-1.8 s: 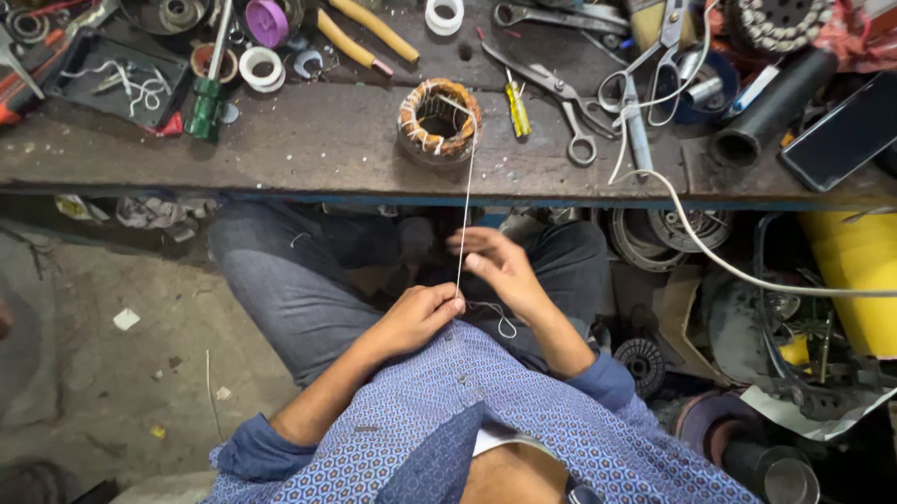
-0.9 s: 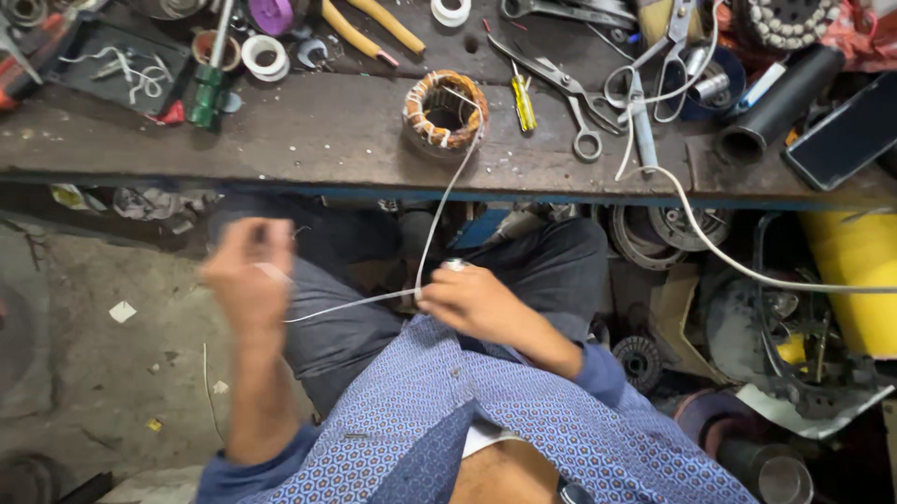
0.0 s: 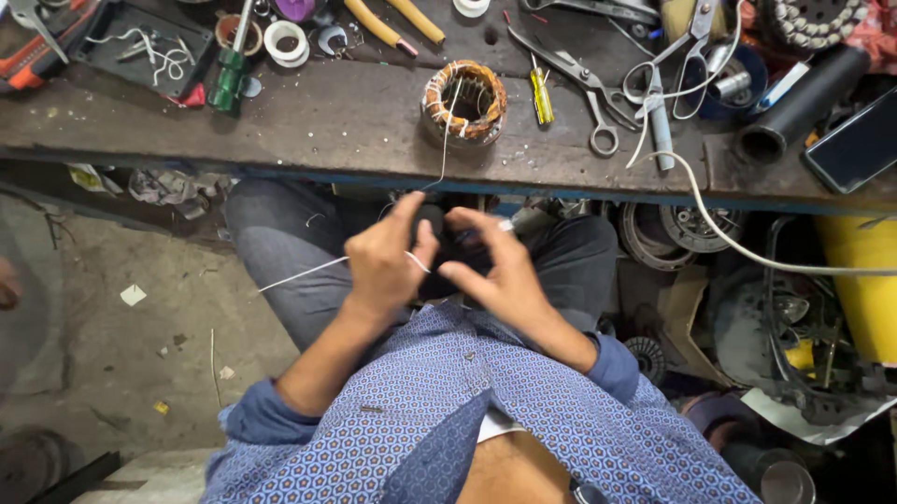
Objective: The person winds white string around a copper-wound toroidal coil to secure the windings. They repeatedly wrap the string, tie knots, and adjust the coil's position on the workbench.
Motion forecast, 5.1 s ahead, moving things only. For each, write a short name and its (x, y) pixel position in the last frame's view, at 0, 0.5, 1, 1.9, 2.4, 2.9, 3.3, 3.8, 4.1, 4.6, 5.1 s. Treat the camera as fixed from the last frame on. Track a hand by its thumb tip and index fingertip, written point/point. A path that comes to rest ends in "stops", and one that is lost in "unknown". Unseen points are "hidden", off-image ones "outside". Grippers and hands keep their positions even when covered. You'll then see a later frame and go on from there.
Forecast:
long white string: (413, 256) (428, 258) (432, 270) (440, 298) (404, 262) (430, 263) (437, 250) (455, 202) (463, 223) (442, 183) (519, 185)
left hand: (422, 221)/(413, 194) (404, 266)/(398, 252) unknown
right hand: (451, 267)/(459, 230) (545, 233)/(543, 254) (493, 263)/(492, 278) (475, 308)/(467, 264) (459, 270)/(447, 268) (437, 287)/(431, 262) (472, 257)/(466, 264) (632, 213)/(623, 217) (592, 220)/(610, 205) (490, 244)/(501, 220) (506, 215)/(516, 205)

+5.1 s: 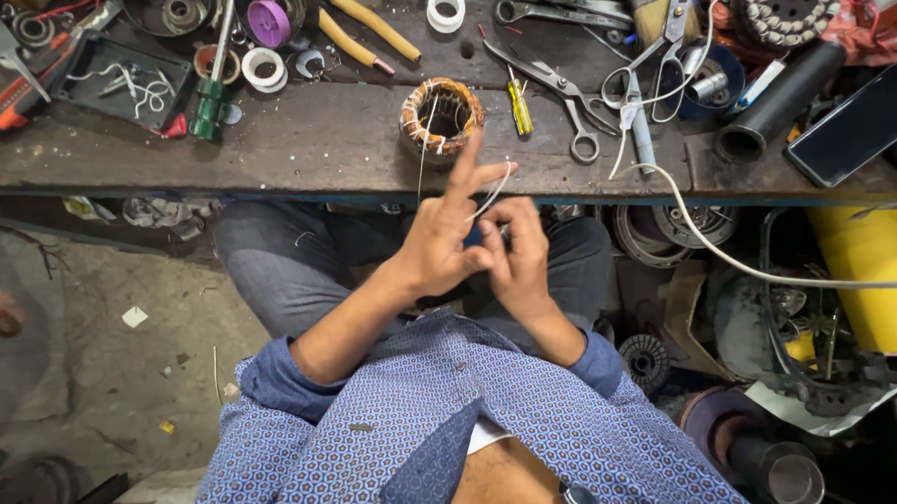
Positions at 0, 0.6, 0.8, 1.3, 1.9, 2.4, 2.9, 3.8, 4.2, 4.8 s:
long white string: (491, 196) (482, 198) (478, 194) (473, 213) (475, 230) (449, 197) (490, 137) (489, 149) (484, 149) (483, 155)
left hand: (491, 263)/(461, 133) (478, 257)/(456, 140) (473, 243)/(453, 132) (488, 266)/(472, 152) (460, 237)/(459, 228) (463, 135)/(458, 124) outside (461, 33)/(447, 34) (424, 4)/(416, 17) (438, 11)/(426, 19)
right hand: (484, 225)/(492, 215) (473, 236)/(472, 215) (462, 238)/(461, 220) (466, 248)/(468, 231) (500, 229)/(507, 225) (481, 134)/(482, 126) outside (476, 14)/(475, 9) (463, 58)/(461, 52) (461, 61)/(459, 55)

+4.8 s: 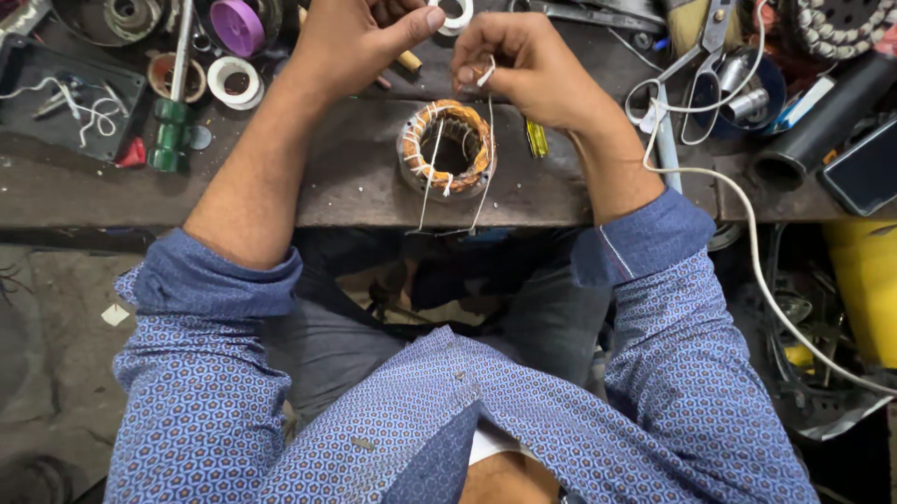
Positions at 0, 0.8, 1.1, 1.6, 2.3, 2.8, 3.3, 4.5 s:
copper-wound stator coil: (446, 150) (446, 150) (446, 150) (446, 150) (446, 150) (446, 150) (454, 152) (461, 97)
left hand: (436, 18)/(420, 22) (444, 28)/(430, 32) (446, 30)/(431, 31) (440, 30)/(427, 31) (425, 25)/(413, 28) (449, 94)/(449, 79) (443, 146)/(422, 133) (438, 99)/(443, 52)
right hand: (462, 82)/(460, 75) (456, 77)/(459, 78) (458, 78)/(458, 75) (456, 81)/(455, 79) (460, 78)/(459, 68) (482, 55)/(477, 43) (466, 87)/(463, 74) unknown

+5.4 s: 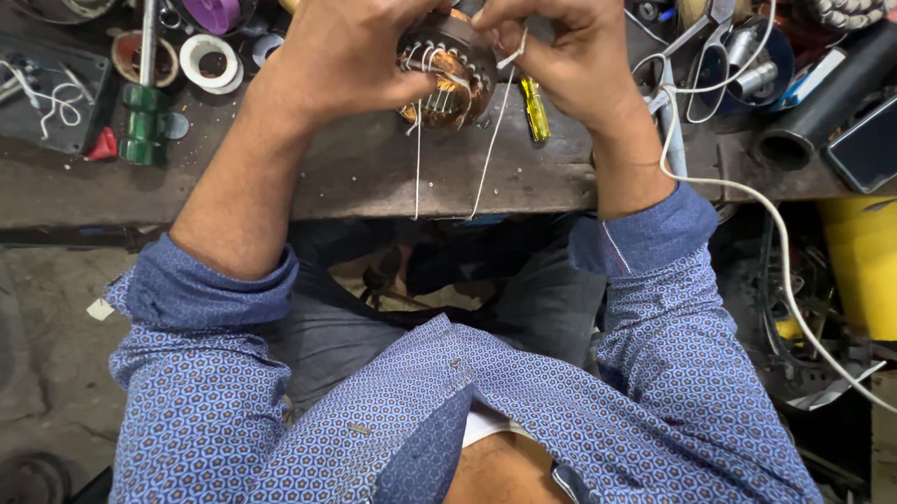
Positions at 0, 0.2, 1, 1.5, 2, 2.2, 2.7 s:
copper-wound stator coil: (444, 73) (445, 73) (451, 74) (454, 69) (453, 70) (455, 69) (459, 60)
left hand: (430, 65)/(431, 16) (433, 66)/(431, 19) (452, 74)/(457, 20) (448, 64)/(461, 34) (450, 64)/(450, 36) (450, 62)/(444, 28) (451, 54)/(420, 13)
right hand: (490, 28)/(486, 33) (493, 27)/(487, 34) (480, 26)/(478, 19) (494, 11)/(495, 6) (482, 27)/(483, 16) (490, 33)/(485, 20) (491, 25)/(491, 9)

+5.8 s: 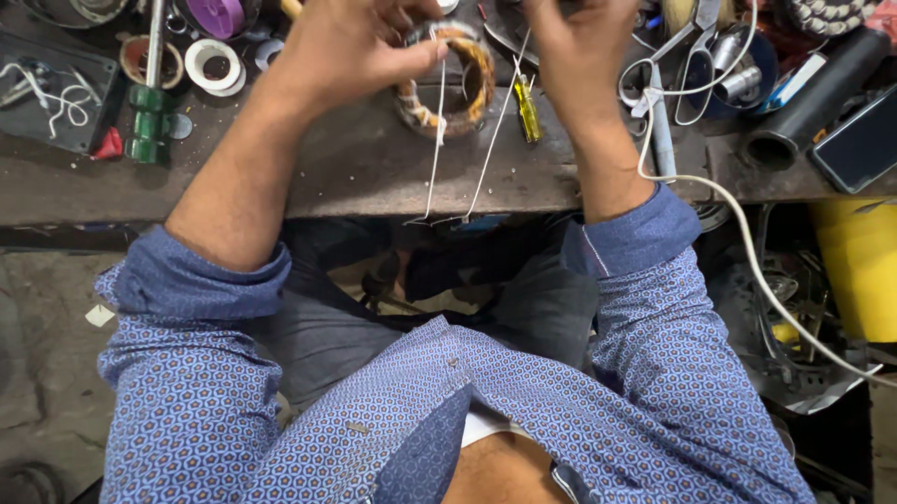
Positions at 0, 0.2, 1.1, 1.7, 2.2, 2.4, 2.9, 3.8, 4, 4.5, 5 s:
left hand: (437, 54)/(426, 20) (449, 71)/(438, 37) (443, 50)/(437, 18) (436, 49)/(449, 31) (439, 47)/(447, 25) (441, 46)/(448, 20) (440, 48)/(448, 27) (439, 66)/(427, 24) (433, 61)/(431, 3) (400, 72)/(394, 26) (419, 77)/(419, 21)
right hand: outside (495, 3)/(507, 0) outside (479, 7)/(479, 0) (476, 16)/(481, 14) (471, 15)/(472, 15) (472, 19)/(465, 24) unknown

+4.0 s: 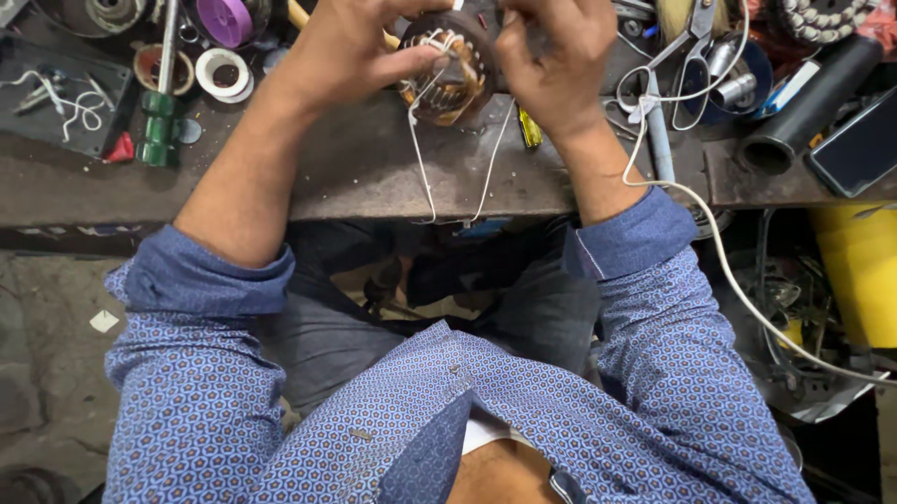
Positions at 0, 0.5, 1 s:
left hand: (436, 64)/(434, 6) (403, 74)/(397, 29) (422, 79)/(422, 24)
right hand: (516, 17)/(516, 10) (477, 70)/(457, 45) (475, 66)/(462, 52)

